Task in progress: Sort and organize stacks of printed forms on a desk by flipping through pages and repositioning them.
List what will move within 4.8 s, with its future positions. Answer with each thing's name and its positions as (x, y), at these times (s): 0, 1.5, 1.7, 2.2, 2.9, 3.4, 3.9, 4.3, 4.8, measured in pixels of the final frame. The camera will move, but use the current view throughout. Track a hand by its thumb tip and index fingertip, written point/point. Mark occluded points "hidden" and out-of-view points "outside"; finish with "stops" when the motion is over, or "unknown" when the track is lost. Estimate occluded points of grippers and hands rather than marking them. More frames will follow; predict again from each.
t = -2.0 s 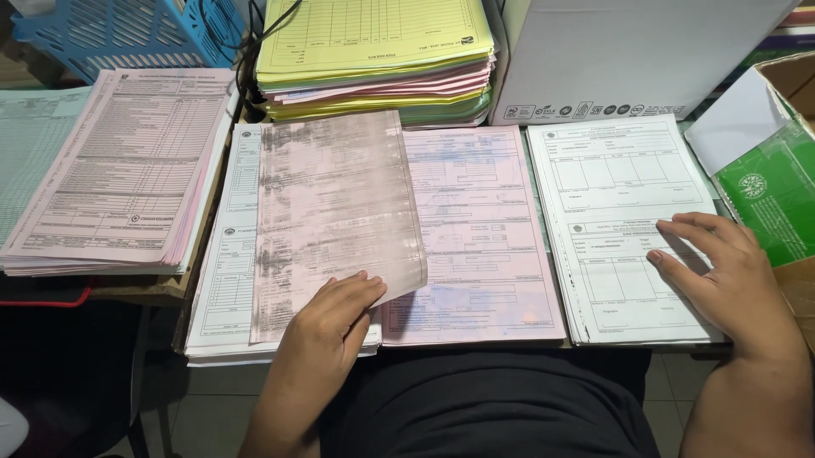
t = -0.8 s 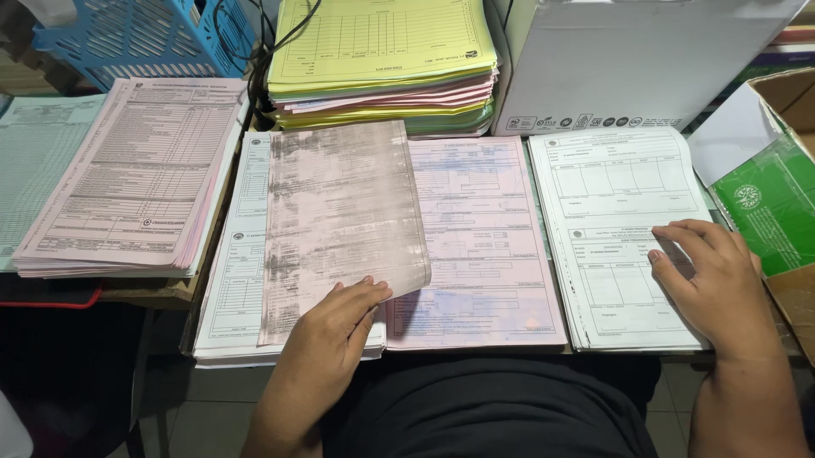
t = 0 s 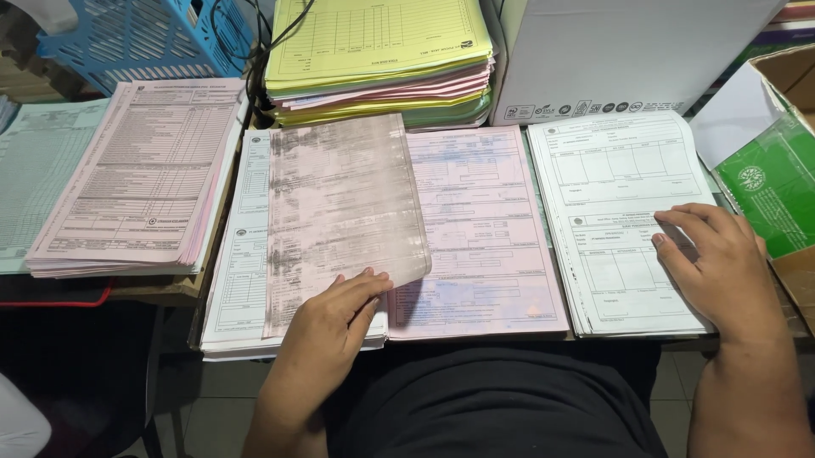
pink sheet with black smudges: (346, 221) (346, 219) (346, 219) (346, 221) (346, 219) (347, 220) (349, 220) (475, 232) (466, 230)
left hand: (374, 303)/(392, 281) (380, 305)/(392, 283) (388, 310)/(392, 284) (389, 311)/(393, 283) (392, 312)/(392, 284) (394, 314)/(392, 286) (393, 301)/(401, 276) (509, 337)/(521, 332) (507, 329)/(516, 314)
right hand: (660, 239)/(660, 216) (659, 245)/(656, 222) (654, 248)/(653, 223) (646, 251)/(642, 225) (650, 241)/(645, 222) (651, 248)/(647, 227) (687, 236)/(688, 196) (697, 239)/(695, 200) (698, 240)/(691, 204)

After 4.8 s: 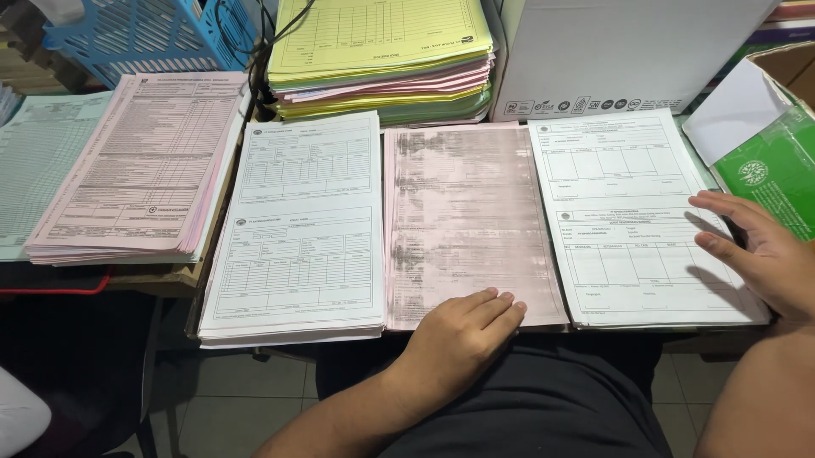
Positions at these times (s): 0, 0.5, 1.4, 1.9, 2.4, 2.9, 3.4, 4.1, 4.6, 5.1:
white form with two grid tables: (303, 220) (303, 220) (303, 220) (303, 220) (303, 220) (314, 221) (323, 225) (616, 194) (637, 214) (634, 217)
left hand: (509, 323)/(519, 308) (507, 316)/(513, 305) (368, 315)/(367, 294) (351, 337)/(348, 293) (334, 339)/(344, 305) (343, 324)/(336, 305) (380, 315)/(384, 312) (381, 348)/(384, 314) (358, 338)/(367, 310) (359, 339)/(366, 309)
right hand: (701, 237)/(693, 202) (697, 240)/(690, 204) (694, 241)/(695, 203) (641, 271)/(630, 242) (628, 269)/(617, 242) (622, 273)/(608, 243) (508, 332)/(493, 270) (717, 233)/(699, 235) (719, 247)/(724, 224) (712, 244)/(727, 215)

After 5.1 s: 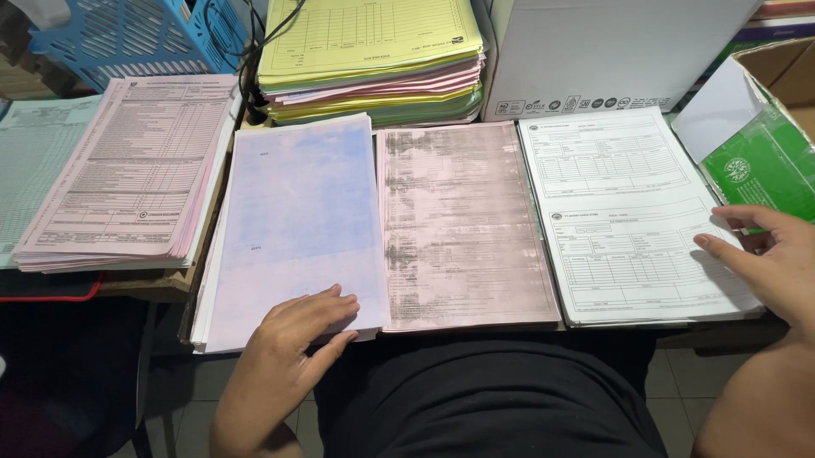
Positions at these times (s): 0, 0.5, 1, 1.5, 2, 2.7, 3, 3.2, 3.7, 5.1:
pink sheet with blue patch: (302, 225) (302, 225) (301, 229) (320, 213) (459, 215) (474, 228) (465, 229) (459, 232) (459, 222) (460, 222)
left hand: (352, 338)/(358, 308) (350, 332)/(358, 304) (343, 324)/(354, 303) (357, 296)/(364, 283) (509, 325)/(521, 312) (416, 287)/(408, 290) (416, 291)/(383, 309) (416, 294)/(386, 307) (428, 349)/(410, 309) (302, 336)/(301, 313)
right hand: (701, 238)/(715, 209) (539, 276)/(539, 239) (513, 320)/(504, 272) (511, 328)/(494, 294) (558, 295)/(540, 284) (571, 298)/(562, 285) (566, 311)/(555, 298) (564, 310)/(552, 297) (560, 301)/(545, 289) (662, 268)/(648, 241)

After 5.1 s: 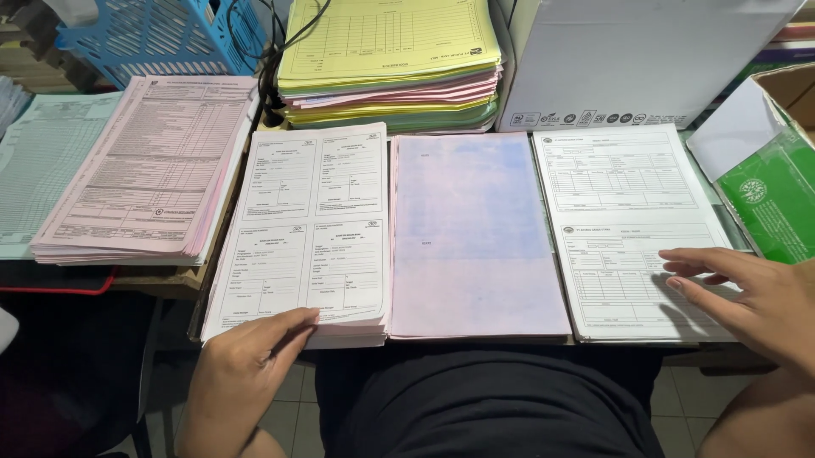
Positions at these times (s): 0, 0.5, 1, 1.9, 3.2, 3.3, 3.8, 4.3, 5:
white four-panel form: (309, 226) (311, 225) (428, 213) (650, 202) (636, 221) stops
faintly printed pink form: hidden (306, 227) (306, 227) (306, 227) (315, 215) (317, 217) (333, 217) (479, 222) (479, 221)
left hand: (311, 336)/(312, 313) (305, 317)/(306, 307) (472, 329)/(482, 324) (346, 361)/(327, 309) (321, 319)/(325, 306) (321, 315)/(323, 298) (357, 306)/(370, 291) (517, 321)/(526, 321) (457, 324)/(446, 284)
right hand: (675, 284)/(662, 256) (672, 285)/(659, 261) (543, 380)/(543, 392) (781, 301)/(779, 273) unknown

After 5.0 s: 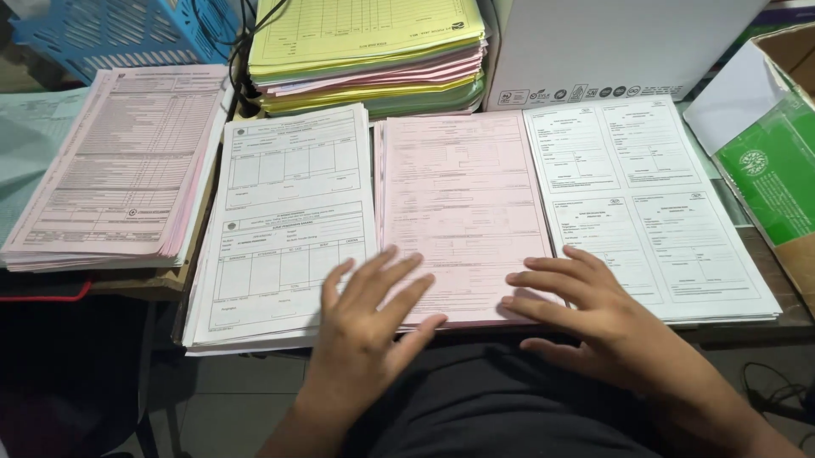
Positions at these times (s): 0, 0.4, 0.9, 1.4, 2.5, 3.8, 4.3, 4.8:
white two-section form: (288, 219) (288, 219) (288, 219) (288, 219) (285, 224) (632, 210) (627, 209) (626, 208)
left hand: (445, 322)/(431, 282) (413, 314)/(382, 306) (416, 321)/(379, 312) (384, 342)/(373, 287) (308, 330)/(303, 312) (346, 311)/(346, 298) (349, 318)/(346, 296) (320, 346)/(321, 305)
right hand: (525, 343)/(509, 302) (494, 328)/(479, 316) (491, 330)/(475, 316) (524, 329)/(504, 301) (590, 283)/(591, 278) (752, 277)/(749, 245) (752, 249)/(742, 234) (773, 268)/(751, 234)

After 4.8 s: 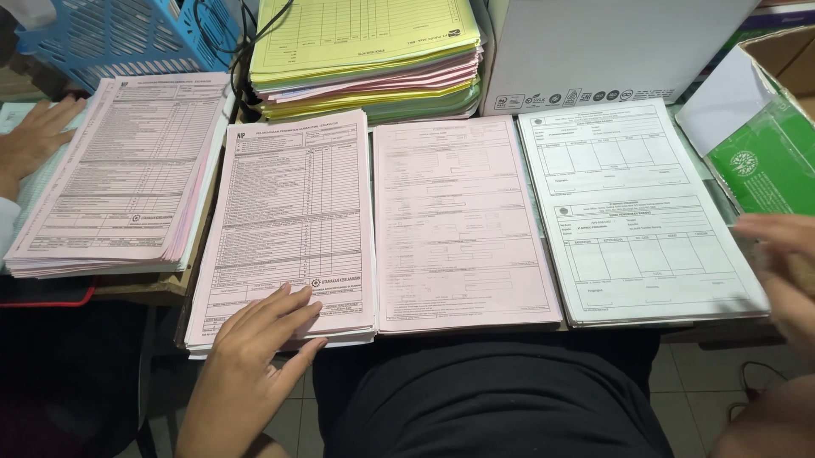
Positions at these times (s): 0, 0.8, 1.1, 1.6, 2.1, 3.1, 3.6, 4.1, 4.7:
pink checklist form: (290, 221) (291, 223) (329, 219) (452, 215) (458, 216) stops
white four-panel form: hidden (288, 224) (288, 224) (288, 224) (288, 224) (288, 224) (293, 224) (294, 227) (547, 199)
left hand: (321, 347)/(321, 307) (298, 318)/(301, 306) (376, 330)/(391, 306) (491, 311)/(507, 305) (494, 308)/(507, 300) (332, 349)/(335, 325) (325, 320)/(323, 302) (345, 306)/(341, 286) (473, 362)/(464, 332)
right hand: (764, 264)/(741, 230) (648, 280)/(629, 258) (645, 274)/(627, 254) (650, 275)/(632, 255) (649, 275)/(632, 255) (648, 263)/(639, 246) (646, 269)/(630, 252) (623, 282)/(605, 257) (681, 252)/(618, 244)

